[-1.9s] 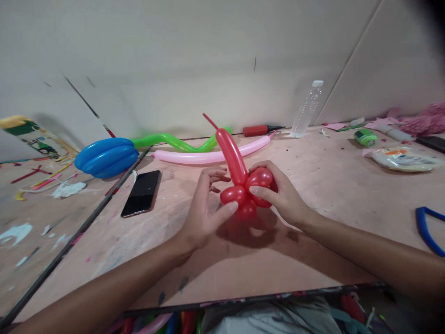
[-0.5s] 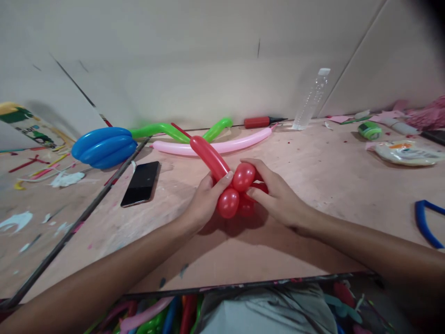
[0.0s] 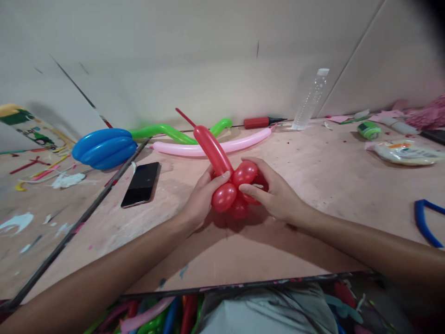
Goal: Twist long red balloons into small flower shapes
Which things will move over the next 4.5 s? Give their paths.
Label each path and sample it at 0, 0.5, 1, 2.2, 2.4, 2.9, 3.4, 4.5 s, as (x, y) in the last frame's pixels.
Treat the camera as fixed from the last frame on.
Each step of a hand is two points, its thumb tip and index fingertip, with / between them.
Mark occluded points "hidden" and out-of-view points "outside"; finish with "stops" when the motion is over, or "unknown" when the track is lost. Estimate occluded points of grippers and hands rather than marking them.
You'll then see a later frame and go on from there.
red twisting balloon: (232, 181) (234, 177) (233, 177) (234, 182) (247, 180) (239, 156) (242, 152) (272, 174)
left hand: (233, 170)/(231, 167) (234, 180)/(232, 173) (232, 185)/(233, 169) (223, 185)/(227, 175) (248, 209)/(254, 192) (252, 217)/(252, 218) (269, 207)/(269, 196) (243, 200)/(246, 196)
right hand: (240, 185)/(241, 161) (243, 177)/(243, 165) (242, 178)/(242, 163) (248, 190)/(236, 178) (251, 184)/(250, 176) (248, 160)/(250, 175) (250, 158)/(249, 172) (248, 192)/(241, 191)

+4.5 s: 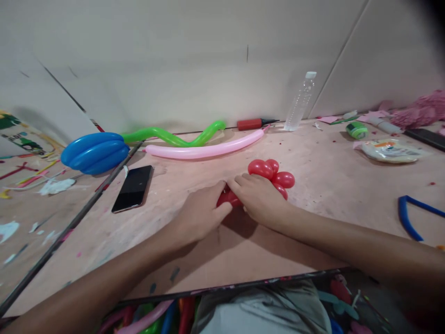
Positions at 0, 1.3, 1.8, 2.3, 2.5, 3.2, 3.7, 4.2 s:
red twisting balloon: (263, 174) (270, 182) (267, 178) (233, 152) (234, 154) (228, 173) (228, 179) (226, 185)
left hand: (234, 201)/(237, 197) (229, 207)/(229, 213) (236, 211)/(232, 205) (222, 187)/(211, 194) (223, 189)/(216, 191) (234, 186)/(229, 194) (235, 186)/(229, 195) (239, 189)/(234, 192)
right hand: (240, 193)/(233, 192) (238, 201)/(239, 206) (238, 205)/(213, 195) (257, 139)/(260, 141) (252, 149)/(255, 146) (240, 165)/(235, 168) (238, 172)/(235, 173) (235, 175)/(236, 178)

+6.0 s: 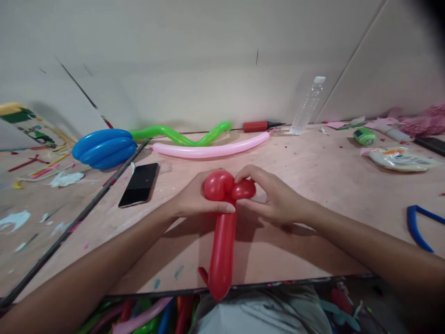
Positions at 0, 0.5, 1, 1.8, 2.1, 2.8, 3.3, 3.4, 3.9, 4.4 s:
red twisting balloon: (225, 215) (236, 226) (235, 230) (243, 242) (247, 225) (228, 198) (239, 205) (245, 202) (253, 187) (247, 211)
left hand: (238, 210)/(234, 186) (236, 209)/(236, 195) (236, 213)/(235, 201) (249, 227)/(247, 206) (252, 212)/(243, 196) (225, 179)/(229, 171) (230, 178)/(228, 184) (227, 176)/(227, 183) (226, 176)/(229, 180) (233, 177)/(236, 179)
right hand: (240, 201)/(236, 190) (242, 188)/(238, 185) (250, 209)/(236, 200) (242, 197)/(251, 220) (244, 189)/(247, 216) (243, 201)/(232, 175) (245, 199)/(221, 179) (242, 198)/(223, 178) (242, 201)/(236, 177) (241, 216)/(221, 205)

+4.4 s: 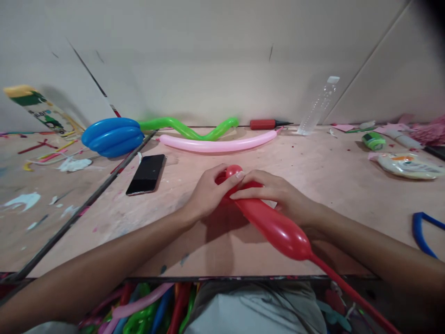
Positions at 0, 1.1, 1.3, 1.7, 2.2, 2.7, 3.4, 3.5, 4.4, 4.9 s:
red twisting balloon: (254, 206) (262, 173) (261, 173) (257, 183) (245, 175) (249, 179) (246, 170) (247, 172) (249, 187) (248, 185)
left hand: (241, 173)/(243, 174) (247, 185)/(237, 183) (241, 180)/(241, 178) (237, 182)/(233, 172) (223, 174)/(226, 162) (236, 183)/(244, 176) (252, 186)/(235, 176) (250, 188)/(235, 178) (240, 190)/(236, 162) (247, 173)/(237, 168)
right hand: (249, 210)/(230, 198) (250, 177)/(253, 160) (251, 178)/(254, 159) (253, 195)/(249, 177) (321, 161)/(246, 170) (245, 186)/(241, 179) (244, 192)/(250, 160) (246, 184)/(253, 161) (255, 170)/(245, 179) (256, 185)/(250, 180)

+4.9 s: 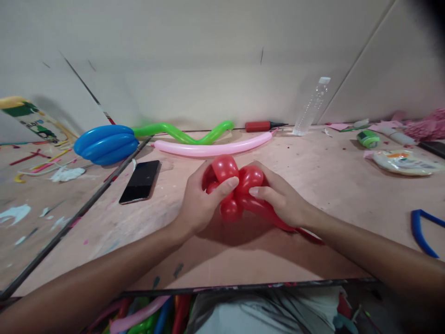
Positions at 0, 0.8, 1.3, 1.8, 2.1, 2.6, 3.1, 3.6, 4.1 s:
red twisting balloon: (241, 189) (240, 184) (235, 186) (236, 183) (235, 183) (232, 185) (228, 194) (228, 196) (234, 200)
left hand: (239, 177)/(230, 172) (238, 180)/(238, 175) (235, 176)/(233, 169) (221, 180)/(224, 175) (221, 185)/(223, 180) (218, 188)/(221, 178) (232, 195)/(218, 170) (228, 186)/(210, 178) (222, 186)/(207, 179)
right hand: (249, 189)/(243, 184) (245, 189)/(241, 175) (241, 190)/(237, 180) (239, 186)/(236, 174) (243, 191)/(235, 175) (237, 196)/(242, 204) (238, 208)/(241, 209) (239, 218)/(241, 206) (252, 206)/(243, 206)

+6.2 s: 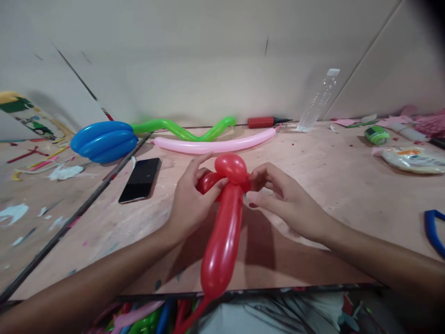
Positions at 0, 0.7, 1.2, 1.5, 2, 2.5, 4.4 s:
red twisting balloon: (229, 200) (239, 203) (244, 204) (247, 203) (245, 186) (217, 146) (218, 215)
left hand: (229, 181)/(216, 157) (233, 185)/(221, 183) (232, 176)/(225, 174) (233, 185)/(224, 162) (218, 169)/(218, 165) (158, 146)/(155, 141) (150, 144)/(158, 146)
right hand: (243, 197)/(247, 187) (246, 200)/(246, 189) (253, 204)/(243, 206) (258, 196)/(264, 196) (271, 195)/(266, 201) (295, 164)/(271, 153) (305, 229)/(285, 192)

